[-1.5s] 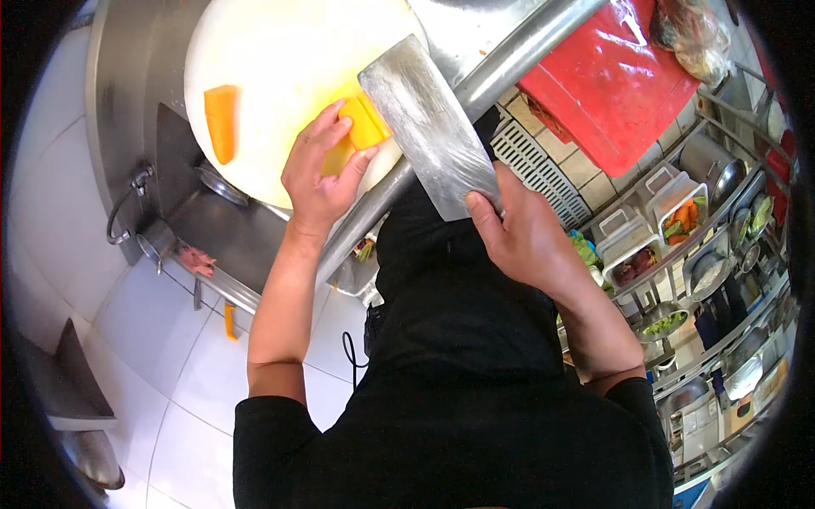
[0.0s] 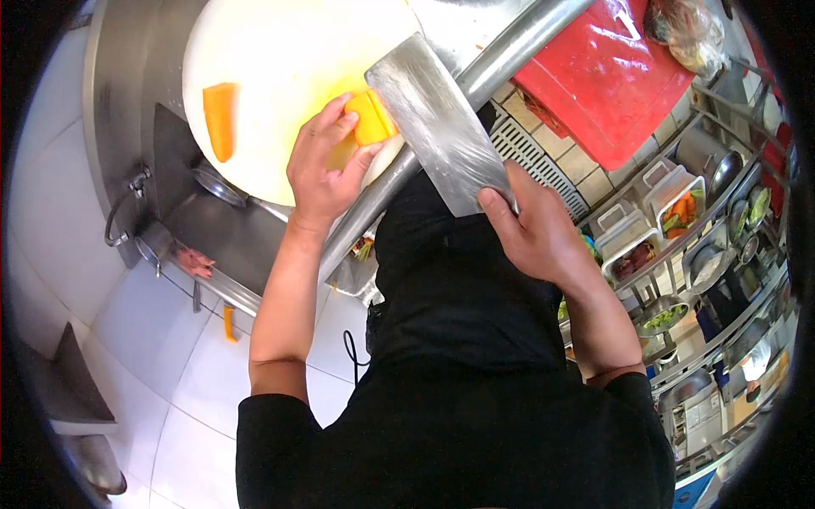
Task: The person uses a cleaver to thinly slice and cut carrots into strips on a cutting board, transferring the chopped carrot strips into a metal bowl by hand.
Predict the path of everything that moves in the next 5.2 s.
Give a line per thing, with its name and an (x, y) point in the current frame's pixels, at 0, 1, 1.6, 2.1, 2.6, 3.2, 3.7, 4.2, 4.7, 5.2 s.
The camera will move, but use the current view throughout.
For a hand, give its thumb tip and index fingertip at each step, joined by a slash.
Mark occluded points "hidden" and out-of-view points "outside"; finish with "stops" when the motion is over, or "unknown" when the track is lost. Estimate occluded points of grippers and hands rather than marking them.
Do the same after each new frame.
steel cleaver with wooden handle: (438, 127) (441, 120) (438, 118) (439, 117) (432, 110) (485, 92) (630, 123) (670, 172) (523, 139) (440, 125)
thick carrot block: (367, 118) (366, 106) (370, 106) (372, 106) (373, 105) (366, 89) (366, 89) (366, 89) (354, 71) (312, 91)
thin carrot sliver: hidden hidden hidden hidden hidden (434, 72) outside hidden hidden hidden
left hand: (374, 139)/(352, 113) (371, 129)/(355, 93) (378, 127)/(361, 96) (382, 127)/(364, 94) (384, 127)/(370, 93) (373, 108)/(314, 71) outside outside (350, 86)/(333, 51) (317, 106)/(283, 65)
right hand: (484, 190)/(498, 182) (480, 181)/(484, 188) (477, 180)/(480, 182) (479, 178)/(483, 172) (472, 167)/(474, 165) (521, 171)/(514, 164) (627, 221)/(616, 190) (650, 230)/(645, 222) (541, 220)/(546, 212) (478, 219)/(491, 203)

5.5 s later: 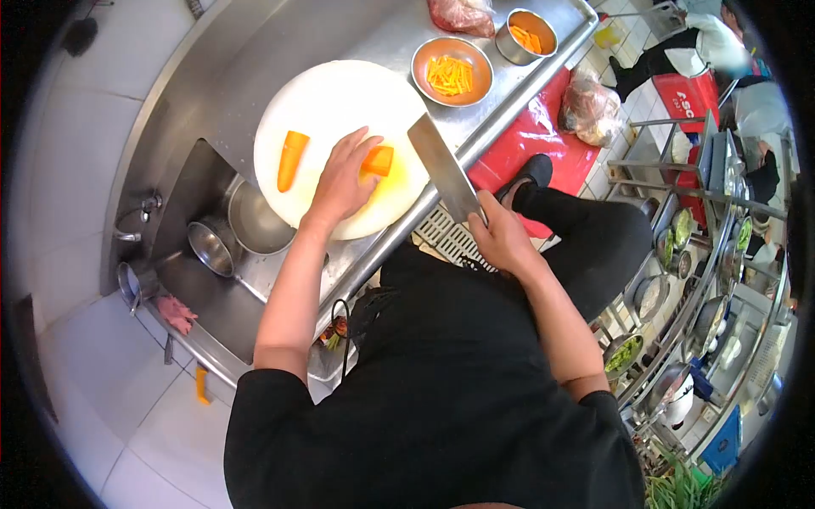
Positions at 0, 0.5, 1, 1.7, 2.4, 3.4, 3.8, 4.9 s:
steel cleaver with wooden handle: (446, 171) (424, 185) (413, 179) (403, 168) (403, 167) (402, 174) (399, 172) (400, 179)
thick carrot block: (377, 160) (389, 176) stops
left hand: (379, 169)/(376, 137) (393, 183)/(383, 164) (392, 180)/(383, 163) (390, 180)/(380, 162) (391, 180)/(380, 165) (388, 182)/(377, 166) stops
right hand: (474, 210)/(476, 200) (461, 221)/(463, 209) (465, 223)/(466, 215) (453, 211)/(454, 200) (449, 206)/(450, 197) (455, 214)/(459, 208) (449, 211)/(449, 202) (451, 218)/(454, 213)

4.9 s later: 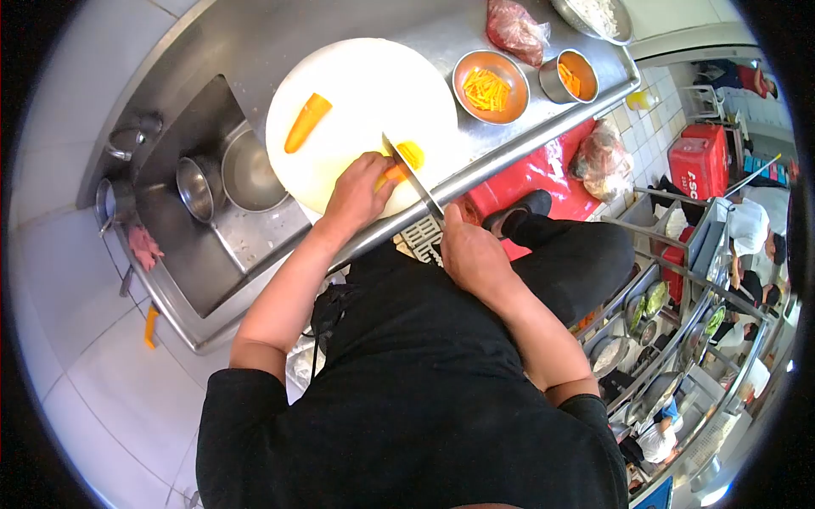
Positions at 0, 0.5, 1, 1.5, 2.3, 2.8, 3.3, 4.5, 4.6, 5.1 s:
steel cleaver with wooden handle: (413, 176) (411, 177) (407, 174) (407, 177) (405, 179) (403, 183) (474, 151) (656, 148) (659, 147) (658, 117)
thick carrot block: (402, 164) (402, 163) (402, 162) (403, 162) (403, 160) (402, 161) (407, 165) (575, 79) (570, 83) hidden
left hand: (394, 179)/(389, 160) (394, 178)/(387, 161) (388, 178)/(386, 163) (388, 178)/(385, 164) (381, 172)/(382, 165) (381, 172)/(381, 168) (387, 166)/(422, 127) (581, 77)/(581, 62) (577, 70)/(579, 58) outside
right hand: (451, 229)/(455, 224) (450, 231)/(454, 221) (446, 228)/(450, 213) (441, 225)/(445, 214) (441, 232)/(444, 218) (444, 233)/(448, 221) (501, 207)/(509, 200) (642, 162)/(641, 165) (644, 162)/(643, 163) (648, 133)/(644, 136)

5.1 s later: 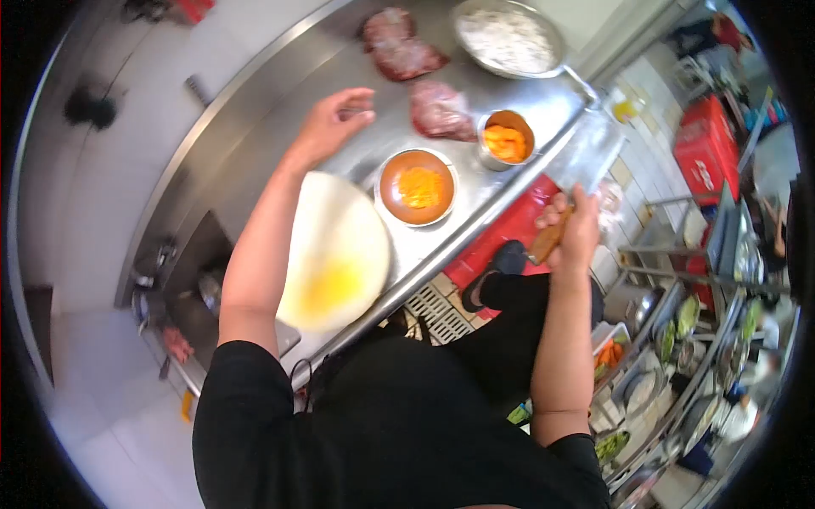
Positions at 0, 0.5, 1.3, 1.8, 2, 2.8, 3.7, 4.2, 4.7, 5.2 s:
steel cleaver with wooden handle: (586, 155) (503, 138) (327, 305) (328, 300) (333, 300) (328, 305) (328, 307) (335, 300) (317, 303) (327, 298)
tapered carrot piece: (272, 254) (273, 251) (315, 306) (317, 303) (317, 304) (316, 307) (317, 314) (315, 312) (309, 306) (309, 302)
left hand: (372, 112)/(371, 90) (281, 262)/(267, 241) (326, 309)/(313, 290) (324, 306)/(312, 287) (324, 307)/(311, 288) (320, 310)/(311, 290) (321, 314)/(314, 296) (319, 312)/(310, 293) (320, 308)/(305, 293) (321, 307)/(304, 290)
right hand: (576, 182)/(574, 187) (507, 171)/(506, 174) (367, 343)/(369, 329) (370, 340)/(370, 323) (373, 339)/(373, 323) (374, 341)/(373, 330) (376, 343)/(374, 328) (377, 337)/(378, 324) (362, 346)/(364, 333) (370, 334)/(371, 323)

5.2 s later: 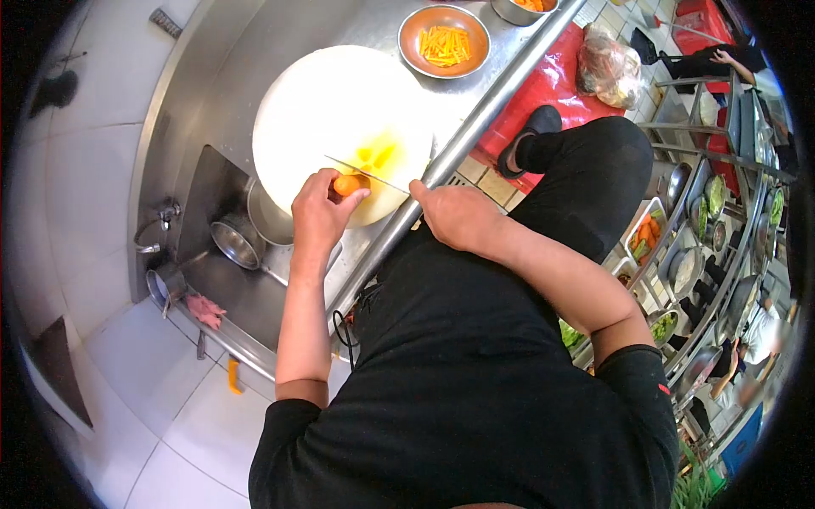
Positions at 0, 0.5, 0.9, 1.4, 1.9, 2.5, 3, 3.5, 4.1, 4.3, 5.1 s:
left hand: (363, 189)/(338, 175) (352, 188)/(337, 170) (355, 184)/(338, 168) (352, 184)/(335, 173) (351, 183)/(332, 174) (348, 181)/(327, 169) (354, 180)/(329, 163) (357, 188)/(334, 167) (351, 185)/(326, 166) (347, 187)/(330, 162) (340, 189)/(327, 166)
right hand: (431, 207)/(429, 194) (425, 214)/(424, 198) (427, 210)/(425, 195) (425, 218)/(423, 201) (418, 219)/(419, 200) (422, 208)/(420, 193) (419, 212)/(417, 193) (424, 214)/(422, 198) (422, 213)/(423, 195) (423, 210)/(424, 195) (427, 205)/(426, 195)

